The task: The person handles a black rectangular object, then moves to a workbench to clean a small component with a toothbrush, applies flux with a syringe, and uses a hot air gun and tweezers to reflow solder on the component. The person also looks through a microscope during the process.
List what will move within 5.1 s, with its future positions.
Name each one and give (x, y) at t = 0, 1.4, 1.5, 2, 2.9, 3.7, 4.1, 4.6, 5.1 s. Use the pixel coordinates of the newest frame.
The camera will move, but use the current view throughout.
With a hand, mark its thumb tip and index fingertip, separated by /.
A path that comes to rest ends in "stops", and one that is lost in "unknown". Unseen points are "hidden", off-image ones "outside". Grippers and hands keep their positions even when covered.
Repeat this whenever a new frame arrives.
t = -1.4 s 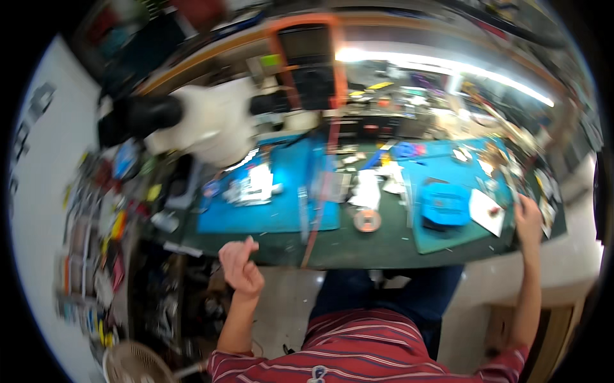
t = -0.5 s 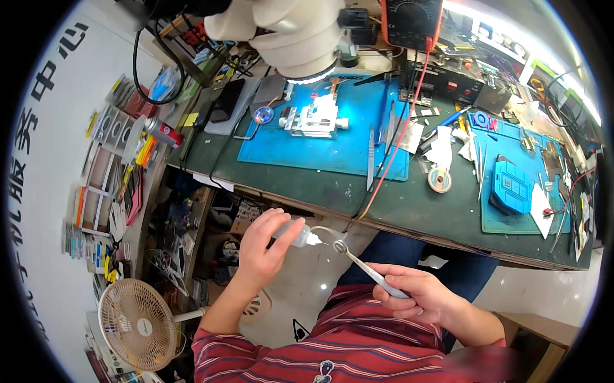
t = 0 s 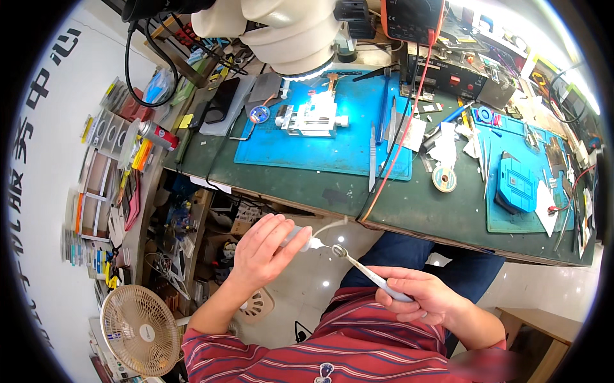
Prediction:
small clear plastic squeeze bottle: (300, 238) (193, 147) stops
white toothbrush: (372, 276) (532, 214) (534, 213) (528, 206) (523, 228) (525, 217) (522, 211) (531, 219) (523, 222)
left hand: (287, 236)/(308, 230) (443, 212)/(452, 142) (461, 218)/(480, 146) (490, 223)/(502, 158) (492, 217)/(503, 161) (494, 217)/(503, 161) unknown
right hand: (393, 281)/(366, 270) (533, 247)/(538, 219) (533, 246)/(538, 218) (532, 240)/(535, 211) (531, 258)/(531, 228) (534, 252)/(533, 219) (533, 248)/(531, 216) (536, 253)/(537, 220) (531, 255)/(531, 224)

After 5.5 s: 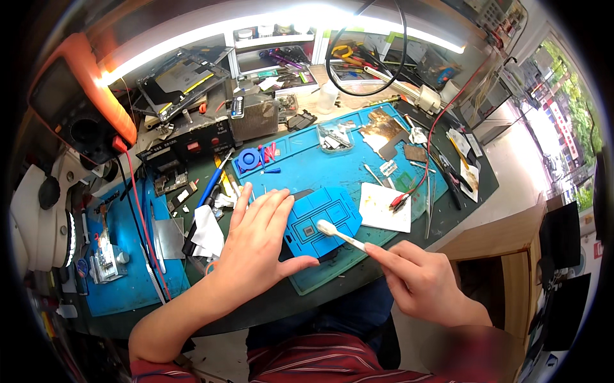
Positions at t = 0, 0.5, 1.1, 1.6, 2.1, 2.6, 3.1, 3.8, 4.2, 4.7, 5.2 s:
white toothbrush: (360, 245) (356, 257) (362, 253) (347, 247) (444, 167) (419, 128) (426, 143) (433, 164) stops
flux syringe with pink tip: hidden hidden hidden hidden hidden hidden hidden hidden hidden (218, 332) (368, 259)
left hand: (310, 263)/(292, 198) (308, 263)/(291, 199) (308, 263)/(292, 199) (309, 262)/(293, 199) (302, 262)/(287, 198) (313, 268)/(292, 196) (298, 285)/(288, 239) (81, 242)/(79, 238) (90, 207)/(78, 192) (214, 338)/(216, 320) (364, 269)/(378, 257)
right hand: (386, 274)/(366, 247) (384, 281)/(364, 255) (387, 275)/(367, 251) (383, 277)/(362, 253) (450, 192)/(451, 173) (422, 156)/(408, 129) (438, 177)/(434, 151) (404, 194)/(398, 176) (419, 202)/(417, 187) (327, 312)/(306, 292) (406, 301)/(383, 277)

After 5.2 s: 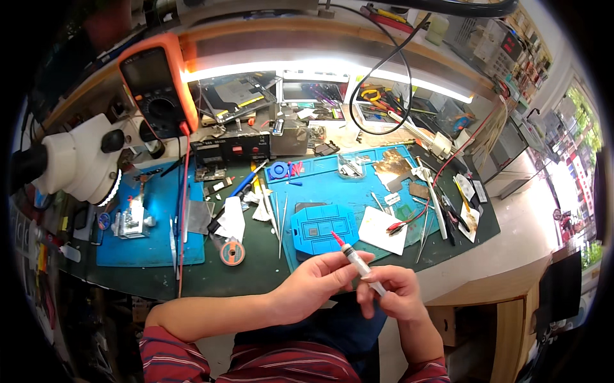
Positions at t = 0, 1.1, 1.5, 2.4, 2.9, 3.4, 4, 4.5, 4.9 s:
flux syringe with pink tip: (358, 262) (351, 240) (351, 240) (350, 241) (351, 241) (369, 231) (356, 220) (349, 218) (349, 217)
left hand: (353, 271)/(368, 266) (308, 269)/(302, 210) (309, 267)/(303, 208) (309, 267)/(303, 207) (309, 268)/(303, 207) (308, 268)/(303, 215) (305, 270)/(300, 211) (306, 269)/(300, 209) (306, 267)/(307, 225)
right hand: (384, 303)/(367, 277) (399, 237)/(367, 250) (400, 234)/(369, 248) (397, 239)/(367, 251) (398, 238)/(368, 249) (390, 249)/(378, 242) (359, 204)/(361, 210) (348, 202)/(352, 210) unknown

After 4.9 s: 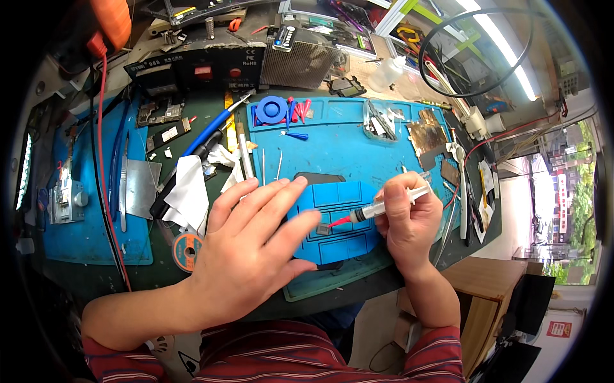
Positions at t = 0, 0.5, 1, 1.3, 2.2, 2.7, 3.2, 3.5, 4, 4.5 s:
flux syringe with pink tip: (377, 207) (377, 207) (378, 211) (384, 220) (375, 233) (379, 236) (367, 236) (366, 235) (369, 232) (366, 236)
left hand: (302, 270)/(314, 216) (301, 268)/(312, 240) stops

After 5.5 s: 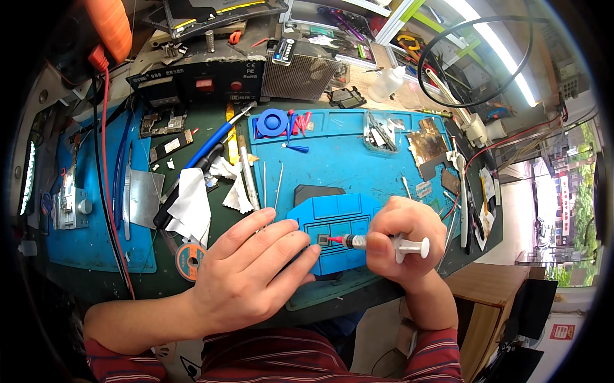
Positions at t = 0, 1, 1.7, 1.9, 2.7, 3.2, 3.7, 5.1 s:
flux syringe with pink tip: (372, 243) (371, 228) (377, 217) (374, 222) (401, 191) (401, 175) (380, 232) (370, 239)
right hand: (348, 231)/(371, 234) (352, 204)/(370, 210) (359, 196)/(376, 202) (352, 204)/(372, 207) (408, 206)/(420, 169) (443, 192)/(432, 173) (434, 193)/(426, 164) (389, 206)/(373, 165)

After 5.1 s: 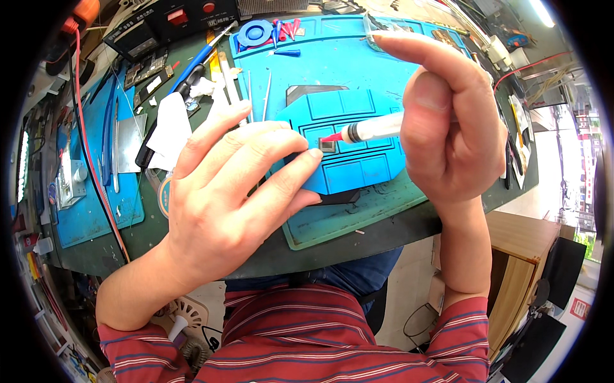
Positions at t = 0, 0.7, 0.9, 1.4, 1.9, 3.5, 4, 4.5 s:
flux syringe with pink tip: (386, 126) (382, 125) (388, 126) (382, 127) (386, 129) (397, 117) (392, 116) (392, 111)
right hand: (400, 67)/(368, 28) (405, 65)/(370, 25) (427, 92)/(400, 41) (420, 81)/(392, 40) (427, 85)/(397, 43) (410, 41)/(424, 88) (396, 41)/(424, 94) (400, 41)/(420, 86)

